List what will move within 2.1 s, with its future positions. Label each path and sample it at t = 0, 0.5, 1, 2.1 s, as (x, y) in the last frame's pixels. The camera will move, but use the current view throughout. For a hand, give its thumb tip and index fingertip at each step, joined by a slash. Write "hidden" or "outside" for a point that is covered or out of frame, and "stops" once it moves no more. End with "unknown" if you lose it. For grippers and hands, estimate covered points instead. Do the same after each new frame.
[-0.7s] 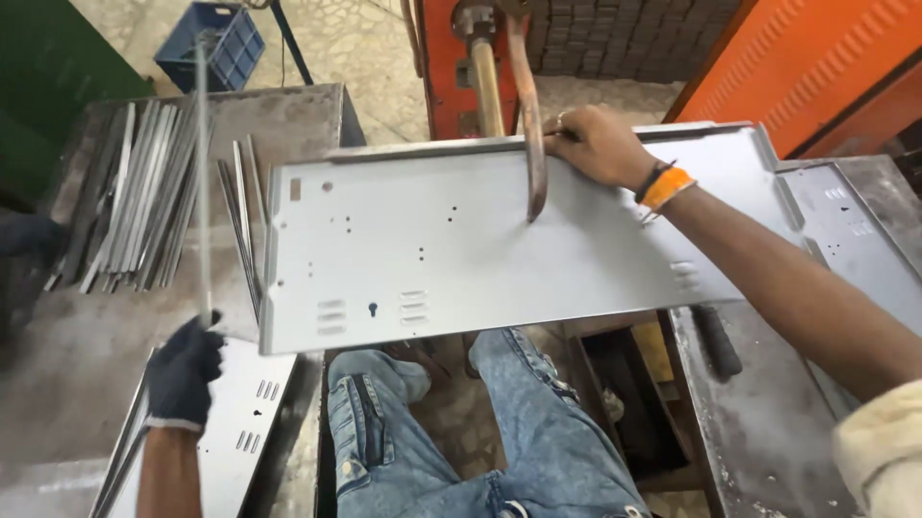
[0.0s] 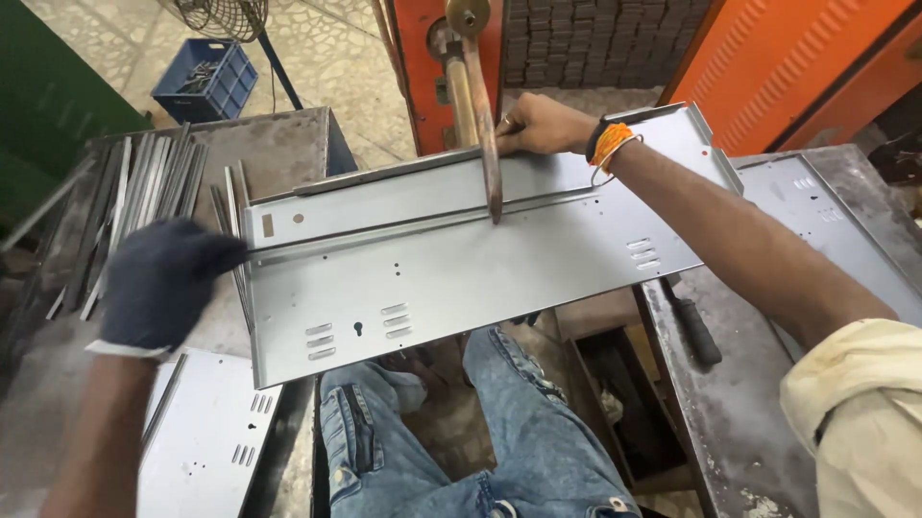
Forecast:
long thin metal strip: (425, 223) (474, 170) (463, 168) (476, 170)
left hand: (237, 255)/(237, 251) (331, 185)/(309, 184) (294, 192)/(292, 183) (310, 195)/(307, 189)
right hand: (495, 148)/(494, 142) (499, 165)/(500, 158) (500, 157)/(500, 149) (513, 158)/(517, 147)

